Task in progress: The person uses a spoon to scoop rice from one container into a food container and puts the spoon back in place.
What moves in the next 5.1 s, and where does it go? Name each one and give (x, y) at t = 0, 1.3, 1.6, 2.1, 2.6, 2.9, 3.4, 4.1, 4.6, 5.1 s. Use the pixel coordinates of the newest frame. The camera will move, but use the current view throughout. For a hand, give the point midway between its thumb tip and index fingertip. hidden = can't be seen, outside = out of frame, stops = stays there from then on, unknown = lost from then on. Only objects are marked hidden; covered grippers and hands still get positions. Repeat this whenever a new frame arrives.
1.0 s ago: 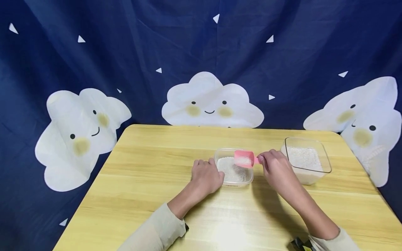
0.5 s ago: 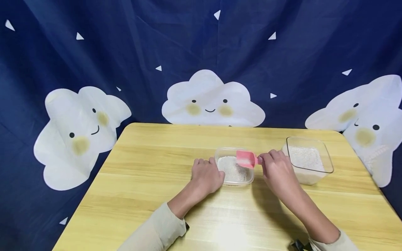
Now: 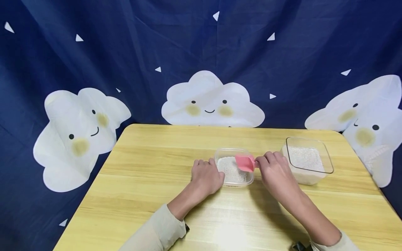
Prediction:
pink plastic scoop: (246, 164) (262, 154) (268, 152) (281, 150) (290, 148) (297, 149) (307, 149) (312, 151) (316, 152) (314, 155)
right hand: (258, 162) (279, 155) (285, 153) (299, 152) (312, 151) (319, 152) (330, 152) (334, 153) (336, 155) (332, 156)

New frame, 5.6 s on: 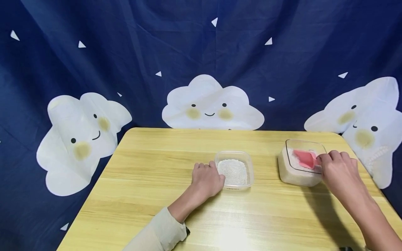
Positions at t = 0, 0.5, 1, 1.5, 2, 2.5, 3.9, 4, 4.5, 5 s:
pink plastic scoop: (307, 159) (305, 161) (303, 162) (303, 162) (305, 163) (308, 162) (311, 159) (310, 158) (302, 154) (289, 151)
right hand: (323, 163) (322, 162) (318, 164) (319, 162) (323, 163) (328, 163) (334, 163) (333, 163) (322, 159) (310, 154)

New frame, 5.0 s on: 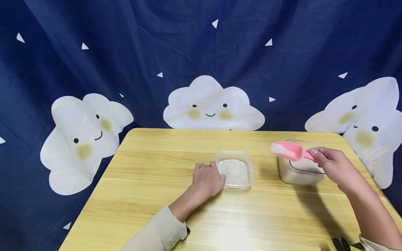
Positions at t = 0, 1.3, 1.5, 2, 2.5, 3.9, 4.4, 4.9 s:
pink plastic scoop: (290, 151) (258, 153) (255, 153) (248, 155) (243, 160) (241, 166) (242, 166) (247, 164)
right hand: (310, 154) (276, 153) (271, 153) (263, 155) (259, 158) (254, 163) (256, 163) (260, 164)

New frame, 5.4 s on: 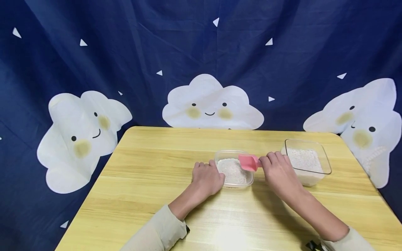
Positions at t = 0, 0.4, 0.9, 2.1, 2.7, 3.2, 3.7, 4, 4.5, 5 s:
pink plastic scoop: (249, 163) (255, 160) (271, 150) (300, 144) (308, 145) (311, 147) (313, 153) (313, 154) (307, 158) (303, 158)
right hand: (263, 163) (271, 159) (290, 150) (322, 147) (331, 147) (334, 151) (333, 151) (330, 154) (326, 158) (319, 157)

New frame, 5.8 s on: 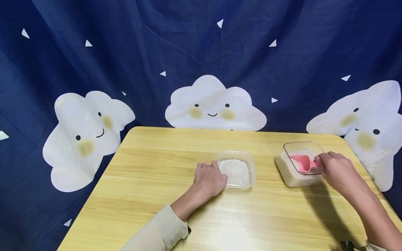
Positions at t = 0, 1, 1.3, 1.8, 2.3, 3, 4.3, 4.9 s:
pink plastic scoop: (303, 164) (305, 162) (307, 161) (310, 160) (310, 157) (308, 153) (282, 152) (271, 154)
right hand: (320, 164) (323, 162) (327, 160) (331, 160) (334, 160) (328, 158) (303, 157) (290, 154)

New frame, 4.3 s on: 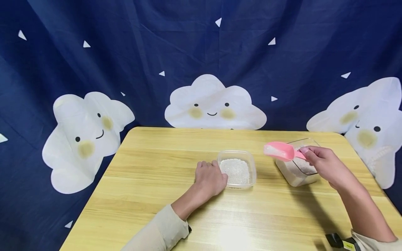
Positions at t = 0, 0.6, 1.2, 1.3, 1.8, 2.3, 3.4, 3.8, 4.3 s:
pink plastic scoop: (282, 151) (271, 153) (265, 154) (263, 155) (260, 157) (256, 160) (251, 163) (254, 159) (267, 154)
right hand: (303, 155) (290, 153) (282, 153) (282, 154) (277, 156) (272, 158) (265, 162) (269, 161) (282, 154)

